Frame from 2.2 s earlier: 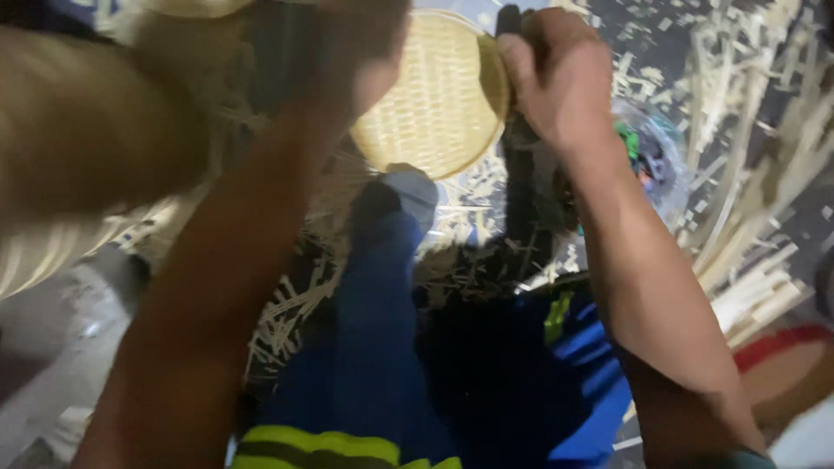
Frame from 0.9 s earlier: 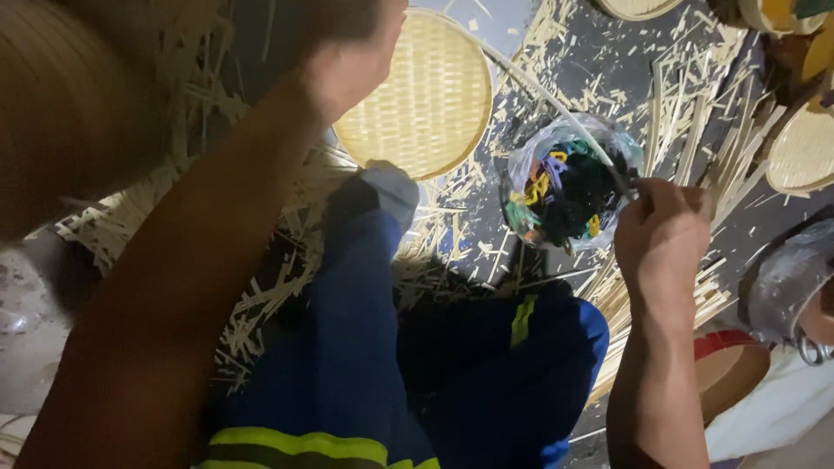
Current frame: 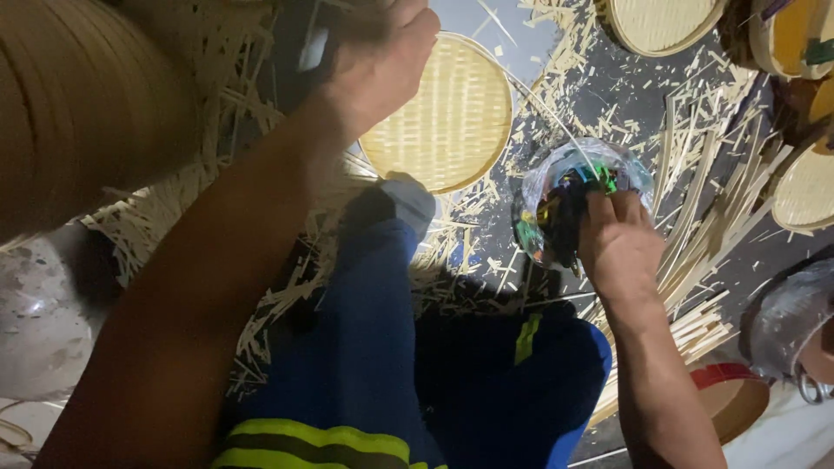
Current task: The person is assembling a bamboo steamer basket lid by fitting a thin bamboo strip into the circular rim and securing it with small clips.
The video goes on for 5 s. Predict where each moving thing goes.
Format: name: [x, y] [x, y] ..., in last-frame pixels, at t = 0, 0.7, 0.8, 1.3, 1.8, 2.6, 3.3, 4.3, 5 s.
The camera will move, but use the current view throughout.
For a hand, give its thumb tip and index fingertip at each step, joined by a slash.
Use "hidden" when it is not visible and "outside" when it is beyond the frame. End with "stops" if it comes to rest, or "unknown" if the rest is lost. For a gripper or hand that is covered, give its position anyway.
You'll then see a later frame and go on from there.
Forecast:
thin bamboo strip: [524, 90] [506, 75] [502, 70] [483, 55] [459, 43] [441, 22] [431, 28] [486, 46] [438, 24]
blue plastic clip: hidden [503, 57] [479, 18] [473, 7] [450, 30] hidden hidden [354, 108] [377, 168]
left hand: [420, 43]/[418, 47] [419, 41]/[416, 48] [420, 39]/[420, 44] [425, 38]/[424, 39] [423, 42]/[423, 41] [405, 43]/[392, 35] [394, 55]/[386, 52] [427, 26]/[411, 28] unknown
right hand: [587, 214]/[588, 196] [525, 50]/[529, 43] [503, 18]/[504, 5] [473, 45]/[488, 1] [460, 54]/[480, 14] [475, 29]/[483, 23] [469, 38]/[489, 39] [516, 70]/[526, 82] [452, 36]/[467, 36]

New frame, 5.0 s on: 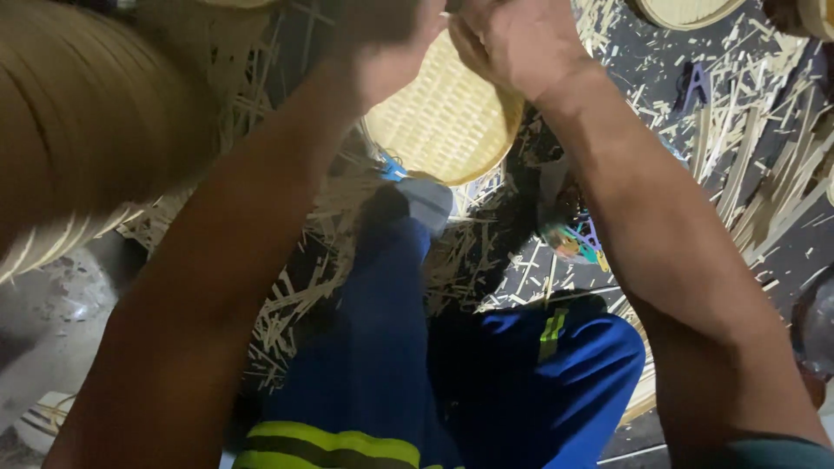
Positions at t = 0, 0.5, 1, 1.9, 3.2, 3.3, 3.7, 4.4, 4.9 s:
yellowish woven bamboo lid: [440, 100] [443, 103] [471, 90] [452, 107] [455, 110] [448, 96] [447, 115] stops
thin bamboo strip: [447, 16] [517, 71] [457, 6] [472, 25] [439, 29] [438, 15] [441, 36] [471, 37] [476, 40]
blue plastic clip: [391, 168] [395, 171] [485, 185] [497, 179] hidden hidden hidden [506, 49] hidden
right hand: [462, 27]/[478, 25] [526, 86]/[527, 85] [492, 21]/[511, 23] [517, 59]/[518, 59] [478, 34]/[492, 34] [465, 32]/[477, 30] [474, 46]/[482, 45] [520, 78]/[536, 60] [506, 77]/[504, 44]

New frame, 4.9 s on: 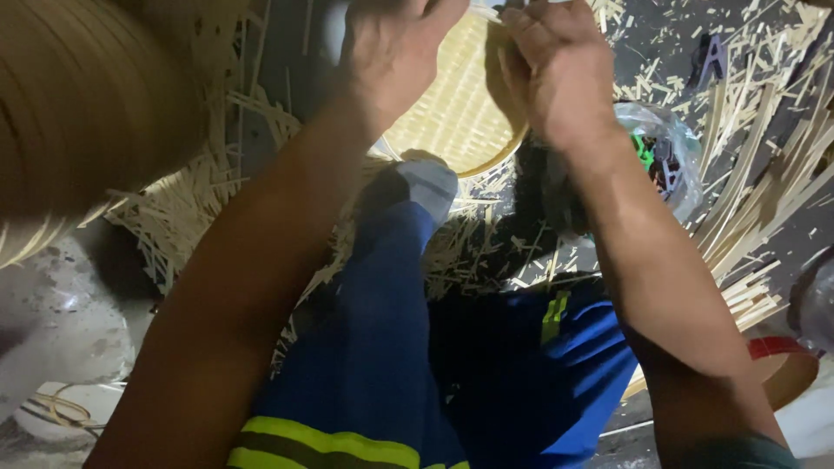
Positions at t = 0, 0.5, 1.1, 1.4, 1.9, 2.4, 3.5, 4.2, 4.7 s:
yellowish woven bamboo lid: [452, 94] [451, 92] [441, 90] [445, 91] [451, 94] [451, 95] [443, 84] [479, 98] [476, 91]
thin bamboo strip: [480, 12] [477, 7] [476, 7] [474, 8] [482, 11] [490, 18] outside [485, 23] [460, 11]
blue plastic clip: hidden hidden hidden hidden hidden [522, 35] [490, 8] [568, 113] [568, 106]
left hand: [419, 22]/outside [418, 27]/[452, 4] outside/[447, 7] [456, 10]/outside [443, 25]/[465, 5] [438, 30]/[457, 15] [390, 143]/[369, 43] [409, 54]/[428, 23] [415, 46]/[424, 31]
right hand: [512, 54]/[511, 17] [501, 34]/[503, 5] [501, 22]/[501, 7] [499, 23]/[497, 5] [496, 23]/[499, 14] [523, 56]/[552, 15] [502, 153]/[530, 56] [565, 6]/outside [494, 12]/[508, 39]

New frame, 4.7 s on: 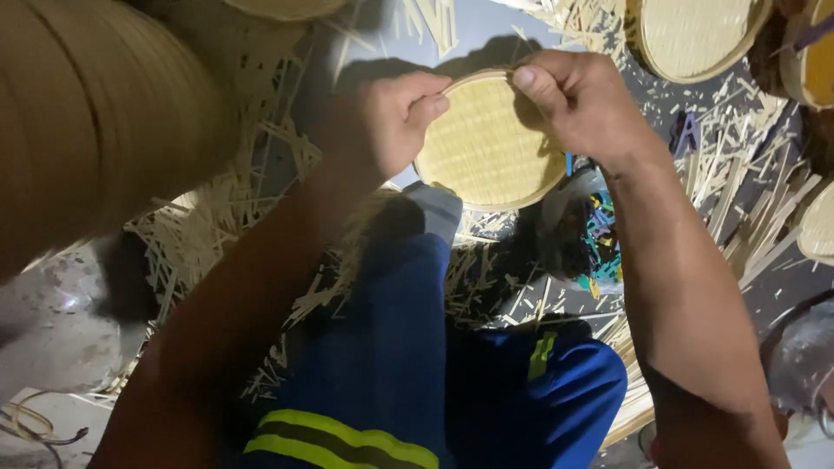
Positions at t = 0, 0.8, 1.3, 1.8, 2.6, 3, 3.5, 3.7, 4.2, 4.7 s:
yellowish woven bamboo lid: [490, 141] [486, 127] [484, 129] [452, 102] [464, 96] [455, 128] [473, 136] [468, 137] [489, 154] [485, 163]
thin bamboo strip: [482, 74] [491, 61] [473, 72] [467, 31] [487, 31] [472, 80] [482, 98] [472, 102] [507, 131] [509, 138]
blue plastic clip: [569, 162] [560, 163] [532, 190] [426, 183] [385, 154] hidden hidden hidden [493, 153] [498, 162]
left hand: [441, 98]/[449, 86] [442, 88]/[448, 64] [455, 90]/[461, 68] [402, 42]/[417, 27] [424, 45]/[447, 17] [449, 88]/[455, 68] [440, 104]/[454, 81] [463, 113]/[467, 84] [453, 133]/[475, 103] [467, 149]/[470, 116]
right hand: [512, 79]/[520, 101] [538, 81]/[519, 70] [489, 72]/[485, 65] [536, 51]/[515, 39] [556, 75]/[534, 59] [498, 85]/[483, 68] [527, 100]/[517, 70] [493, 102]/[486, 87] [540, 134]/[535, 110] [514, 151]/[504, 123]

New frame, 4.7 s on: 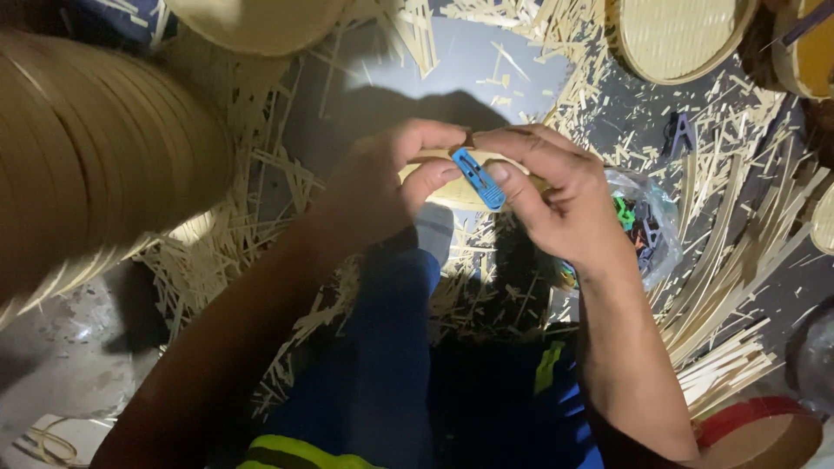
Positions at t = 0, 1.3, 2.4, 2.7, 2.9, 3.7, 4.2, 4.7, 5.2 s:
yellowish woven bamboo lid: [465, 180] [794, 151] hidden hidden hidden hidden hidden hidden hidden
thin bamboo strip: [487, 155] outside hidden hidden hidden hidden hidden hidden hidden
blue plastic clip: [478, 179] outside hidden hidden hidden hidden hidden hidden hidden
pale woven bamboo lid: [258, 18] [258, 18] outside [412, 71] [434, 111] [445, 137] stops
thin bamboo strip: hidden hidden [606, 321] [681, 269] [702, 271] [536, 93] [534, 80] [550, 219] [577, 207]
left hand: [448, 168]/[450, 134] [404, 129]/[394, 93] [302, 60]/[299, 49] [423, 169]/[420, 170] [462, 171]/[450, 171] [419, 62]/[425, 51] [440, 85]/[437, 56] [438, 66]/[431, 58] [430, 69]/[430, 62]
right hand: [491, 168]/[480, 141] outside [657, 281]/[660, 287] [674, 284]/[678, 287] [697, 282]/[703, 281] [565, 100]/[565, 96] [556, 89]/[562, 93] [521, 119]/[535, 105] [637, 196]/[638, 191]

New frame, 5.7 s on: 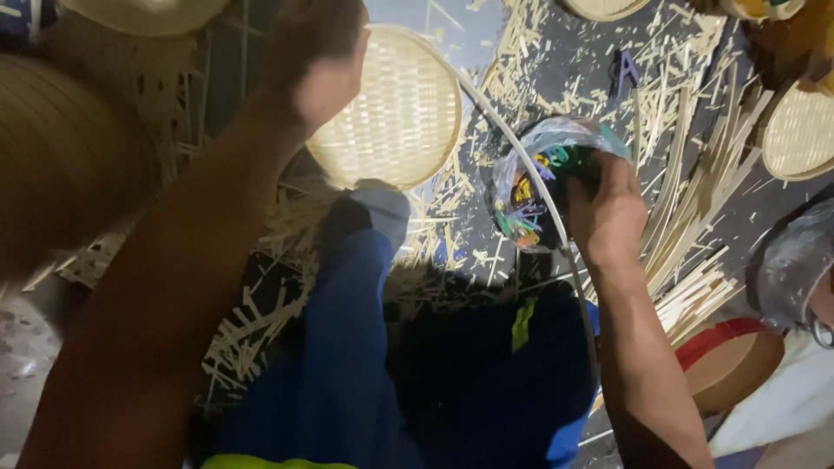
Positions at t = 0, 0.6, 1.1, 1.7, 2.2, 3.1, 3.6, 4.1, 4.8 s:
thin bamboo strip: [532, 169] [517, 160] [517, 163] [533, 200] [431, 45] [423, 56] [379, 29] [361, 35] [377, 28]
purple plastic clip: hidden [601, 67] [394, 20] [377, 26] [345, 53] hidden hidden [314, 156] [342, 182]
left hand: [362, 31]/[355, 22] [350, 42]/[349, 34] [360, 39]/[354, 20] [355, 38]/[355, 20] [340, 71]/[308, 39] [351, 59]/[332, 35] [325, 69]/[319, 56] [354, 41]/[342, 28] [336, 62]/[327, 57]
right hand: [572, 182]/[596, 157] [575, 101]/[583, 94] [419, 40]/outside [412, 47]/[398, 31] [446, 39]/[439, 35] [458, 74]/[470, 76] [420, 37]/[427, 38] [377, 42]/[390, 31] [421, 38]/[434, 43]

